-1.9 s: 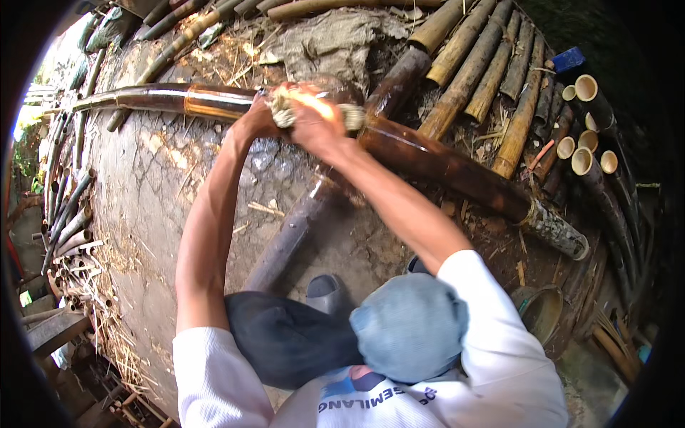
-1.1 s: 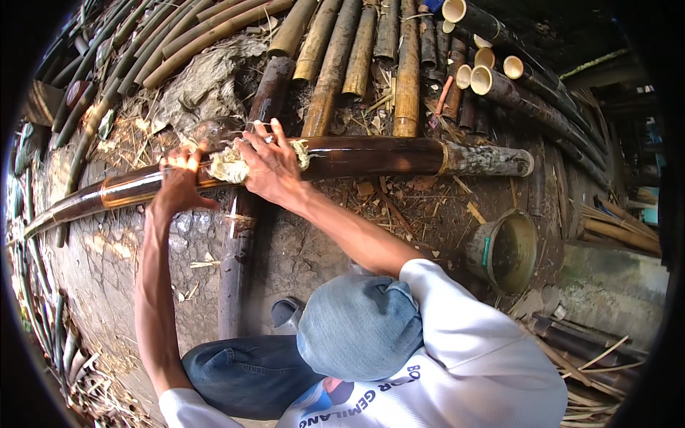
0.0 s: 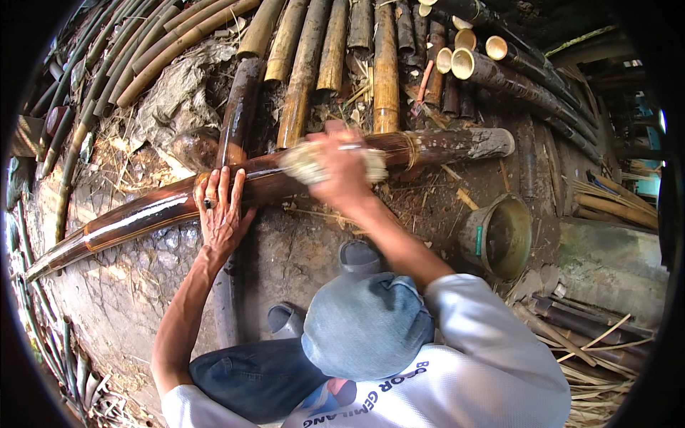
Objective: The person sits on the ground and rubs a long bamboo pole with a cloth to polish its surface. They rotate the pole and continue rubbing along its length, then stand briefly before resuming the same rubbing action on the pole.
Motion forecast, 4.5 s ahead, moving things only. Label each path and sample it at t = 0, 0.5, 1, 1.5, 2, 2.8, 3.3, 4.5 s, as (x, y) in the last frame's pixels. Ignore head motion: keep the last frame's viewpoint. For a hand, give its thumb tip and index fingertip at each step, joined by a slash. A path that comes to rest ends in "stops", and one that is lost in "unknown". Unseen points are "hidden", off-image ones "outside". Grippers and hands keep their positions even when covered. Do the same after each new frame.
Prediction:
long dark glossy bamboo pole: (171, 205) (163, 215) (159, 222) (161, 215) (153, 205) (221, 194) (235, 183) (205, 194)
whitish scrubbing cloth: (316, 163) (431, 130) (386, 132) (301, 166) (295, 150) (452, 133) (435, 134) (487, 146)
left hand: (250, 208)/(239, 170) (196, 225)/(183, 178) (179, 219)/(176, 195) (189, 230)/(175, 181) (185, 223)/(170, 168) (281, 205)/(280, 154) (277, 207)/(284, 156) (282, 209)/(281, 152)
right hand: (312, 175)/(311, 146) (422, 130)/(428, 118) (379, 145)/(386, 122) (312, 173)/(306, 152) (309, 157)/(300, 139) (445, 134)/(463, 117) (439, 132)/(467, 120) (478, 142)/(491, 128)

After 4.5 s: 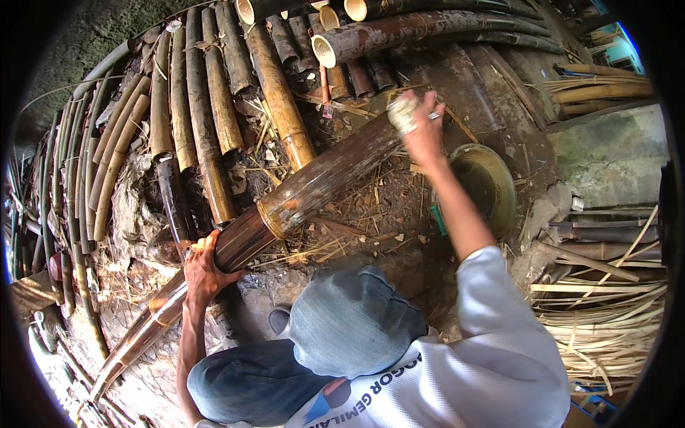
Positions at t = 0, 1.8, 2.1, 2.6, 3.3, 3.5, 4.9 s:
long dark glossy bamboo pole: (177, 293) (166, 293) (159, 285) (154, 279) (154, 271) (156, 273) (163, 299)
whitish scrubbing cloth: (405, 113) (299, 145) (272, 180) (251, 186) (337, 92) (303, 116) (290, 164)
left hand: (240, 274)/(215, 231) (235, 258)/(205, 223) (227, 249)/(197, 212) (217, 242)/(197, 204) (221, 246)/(188, 201) (218, 239)/(189, 200) (228, 263)/(200, 229)
right hand: (393, 114)/(399, 93) (299, 136)/(294, 111) (296, 172)/(284, 145) (262, 190)/(238, 168) (319, 105)/(316, 81) (287, 133)/(285, 107) (289, 172)/(284, 146)

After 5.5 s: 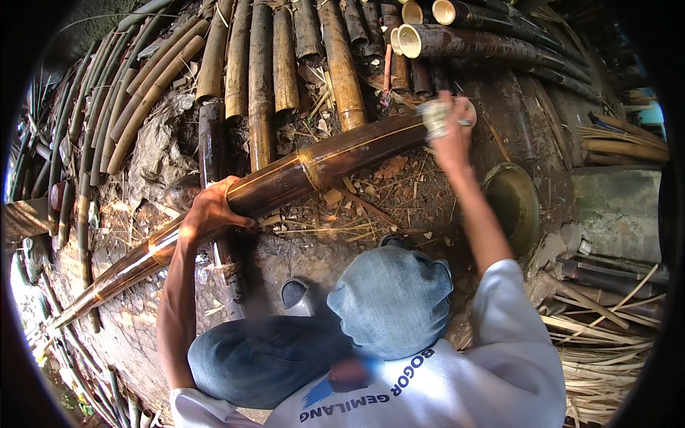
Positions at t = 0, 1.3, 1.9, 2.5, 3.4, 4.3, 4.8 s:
long dark glossy bamboo pole: (177, 235) (172, 234) (173, 238) (186, 222) (175, 242) (185, 253) (186, 249)
whitish scrubbing cloth: (437, 118) (487, 120) (504, 193) (384, 115) (389, 120) (465, 104) (470, 95)
left hand: (250, 225)/(246, 186) (249, 213)/(230, 173) (259, 178)/(245, 170) (274, 178)/(262, 146) (259, 225)/(240, 179) (251, 212)/(245, 194) (270, 240)/(240, 191)
right hand: (427, 124)/(425, 99) (484, 114)/(480, 113) (516, 178)/(502, 172) (394, 118)/(407, 90) (385, 127)/(386, 105) (460, 107)/(468, 92) (462, 106)/(467, 94)

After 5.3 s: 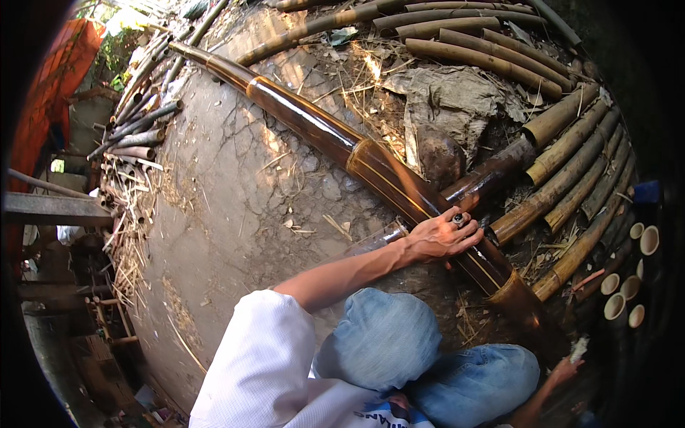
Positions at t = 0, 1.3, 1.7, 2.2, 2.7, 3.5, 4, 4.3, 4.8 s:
long dark glossy bamboo pole: (375, 169) (359, 164) (360, 167) (350, 163) (362, 168) (366, 175) (387, 128) (441, 154) (444, 156)
whitish scrubbing cloth: (579, 350) (506, 319) (351, 155) (349, 155) (420, 212) (564, 358) (565, 286) (550, 249) (554, 248)
left hand: (444, 265)/(481, 230) (378, 174)/(378, 152) (344, 125)/(351, 115) (329, 121)/(340, 121) (327, 123)/(338, 122) (430, 262)/(462, 222) (430, 186)/(462, 157) (413, 165)/(452, 131) (416, 162)/(452, 130)
right hand: (573, 357)/(585, 355) (497, 307)/(510, 280) (369, 167)/(365, 123) (366, 176)/(368, 137) (414, 224)/(419, 177) (563, 357)/(569, 355) (558, 276)/(571, 266) (546, 245)/(561, 237) (551, 254)/(571, 242)

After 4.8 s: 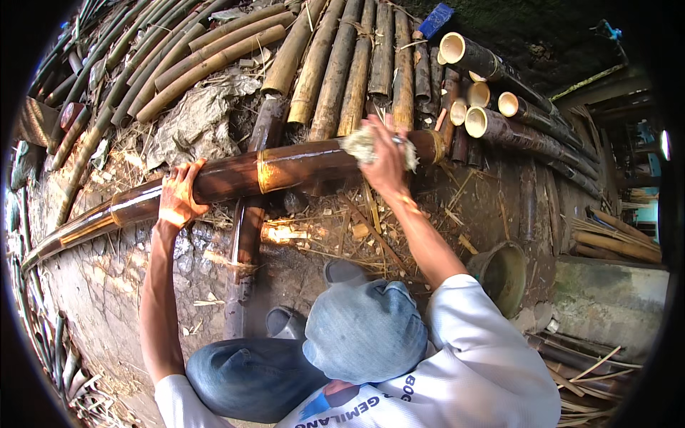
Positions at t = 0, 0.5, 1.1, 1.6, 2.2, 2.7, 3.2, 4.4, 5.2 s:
long dark glossy bamboo pole: (214, 182) (215, 181) (171, 198) (166, 202) (168, 218) (219, 206) (218, 214) (197, 216) (176, 220)
whitish scrubbing cloth: (369, 146) (435, 129) (442, 131) (429, 139) (419, 159) (439, 134) (416, 159) (429, 155) (270, 192)
left hand: (202, 206)/(201, 159) (209, 206)/(205, 161) (221, 214)/(213, 170) (221, 221)/(211, 169) (222, 231)/(211, 187) (210, 232)/(207, 185) (212, 237)/(208, 193) (179, 244)/(160, 200) (163, 244)/(149, 206)
right hand: (372, 152)/(379, 127) (429, 142)/(439, 129) (443, 131)/(446, 116) (431, 145)/(429, 132) (414, 162)/(405, 149) (434, 147)/(441, 147) (392, 158)/(399, 146) (404, 159)/(413, 143) (270, 200)/(246, 176)

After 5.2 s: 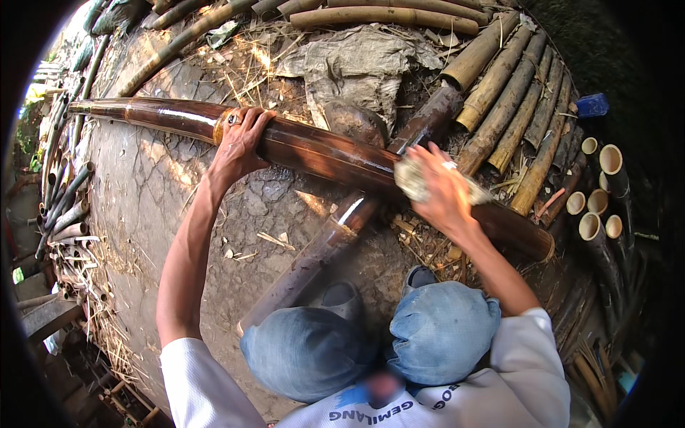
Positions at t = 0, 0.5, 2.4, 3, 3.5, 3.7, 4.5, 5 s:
long dark glossy bamboo pole: (294, 144) (313, 156) (340, 143) (334, 143) (305, 122) (295, 115) (289, 130) (290, 159)
whitish scrubbing cloth: (420, 180) (504, 223) (510, 205) (555, 207) (554, 216) (559, 215) (560, 240) (544, 261)
left hand: (264, 160)/(272, 114) (263, 163)/(268, 116) (408, 198)/(435, 150) (411, 199)/(435, 154) (426, 197)/(437, 150) (430, 198)/(441, 150) (421, 225)/(444, 186) (422, 247)/(433, 206)
right hand: (413, 186)/(407, 151) (501, 221)/(502, 207) (501, 201)/(510, 200) (551, 215)/(553, 217) (551, 219)/(563, 213) (551, 219)/(561, 214) (554, 236)/(553, 243) (543, 254)/(545, 264)

